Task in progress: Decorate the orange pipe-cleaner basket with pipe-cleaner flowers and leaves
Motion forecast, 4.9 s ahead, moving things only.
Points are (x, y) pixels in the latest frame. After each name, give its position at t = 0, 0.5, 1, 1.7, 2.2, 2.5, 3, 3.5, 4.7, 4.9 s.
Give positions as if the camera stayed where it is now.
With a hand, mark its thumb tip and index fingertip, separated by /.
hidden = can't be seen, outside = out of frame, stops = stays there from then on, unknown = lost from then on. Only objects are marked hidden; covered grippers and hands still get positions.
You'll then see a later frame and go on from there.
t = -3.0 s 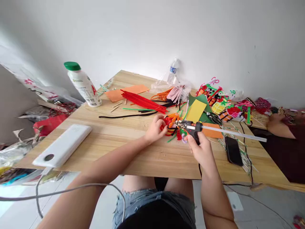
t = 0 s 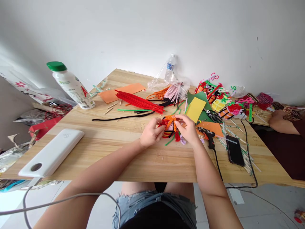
lilac pipe-cleaner flower: (183, 141) (183, 141) (183, 141) (183, 141) (183, 141) (183, 141) (184, 139) (186, 135) (175, 128) (174, 129)
left hand: (164, 130)/(167, 128) (164, 128)/(167, 127) (165, 127)/(164, 126) (166, 127)/(165, 117) (166, 128)/(165, 118) (166, 128)/(164, 120) (164, 126)/(162, 118) (164, 125)/(161, 117) stops
right hand: (176, 121)/(174, 117) (178, 120)/(174, 117) (178, 121)/(174, 118) (179, 120)/(174, 117) (180, 120)/(173, 117) (180, 120)/(174, 116) (184, 138)/(180, 136) (185, 132)/(184, 131) (176, 125)/(176, 124) (176, 126)/(176, 125)

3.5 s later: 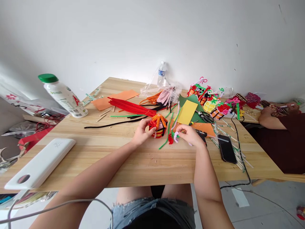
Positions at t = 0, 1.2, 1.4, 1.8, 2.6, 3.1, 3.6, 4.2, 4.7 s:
lilac pipe-cleaner flower: (176, 135) (166, 129) (165, 130) (163, 131) (163, 131) (163, 132) (163, 132) (163, 132) (166, 130)
left hand: (155, 128)/(153, 121) (153, 126)/(153, 119) (153, 126)/(153, 119) (154, 127)/(153, 119) (154, 126)/(153, 120) (154, 127)/(153, 120) (154, 126)/(154, 119) (153, 126)/(153, 118) (153, 125)/(147, 112)
right hand: (177, 133)/(176, 133) (168, 127)/(168, 127) (167, 128)/(167, 127) (166, 128)/(168, 130) (166, 129)/(167, 130) (166, 128)/(167, 130) (166, 128)/(167, 130) (166, 128)/(168, 130) (169, 126)/(172, 128)

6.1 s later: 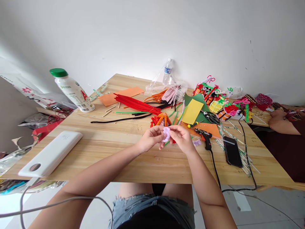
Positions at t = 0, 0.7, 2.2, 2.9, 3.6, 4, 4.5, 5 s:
lilac pipe-cleaner flower: (166, 134) (172, 131) (163, 141) (164, 138) (166, 135) (165, 134) (162, 131) (163, 130)
left hand: (169, 136)/(168, 132) (171, 139)/(174, 144) (162, 140)/(167, 130) (167, 134)/(165, 127) (170, 135)/(170, 138) (167, 133)/(167, 140) (166, 130)/(163, 135) (166, 130)/(162, 134)
right hand: (168, 132)/(168, 129) (176, 127)/(178, 129) (167, 138)/(163, 141) (168, 136)/(163, 137) (169, 132)/(168, 134) (167, 132)/(169, 135) (165, 132)/(165, 130) (164, 134)/(164, 127)

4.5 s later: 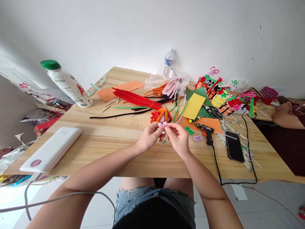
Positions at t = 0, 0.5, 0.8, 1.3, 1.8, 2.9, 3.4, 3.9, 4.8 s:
lilac pipe-cleaner flower: (163, 126) (164, 126) (164, 127) (164, 128) (164, 127) (162, 120) stops
left hand: (168, 126)/(164, 130) (167, 126)/(163, 129) (168, 126)/(164, 129) (169, 128)/(166, 130) (168, 128)/(163, 126) (163, 122)/(161, 121) (159, 120)/(161, 118) (158, 121)/(162, 115) (162, 120)/(164, 112)
right hand: (166, 128)/(166, 126) (165, 130)/(165, 122) (168, 129)/(163, 124) (170, 127)/(165, 125) (168, 124)/(167, 124) (166, 119)/(164, 118) (166, 119)/(162, 116) (167, 119)/(160, 114) (166, 116)/(161, 114)

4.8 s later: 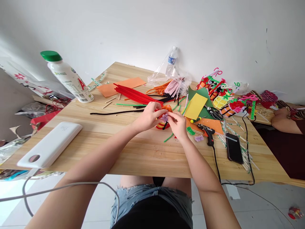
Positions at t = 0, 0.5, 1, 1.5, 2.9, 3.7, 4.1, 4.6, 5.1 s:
right hand: (169, 116)/(164, 113) (168, 115)/(168, 115) (168, 115)/(169, 116) stops

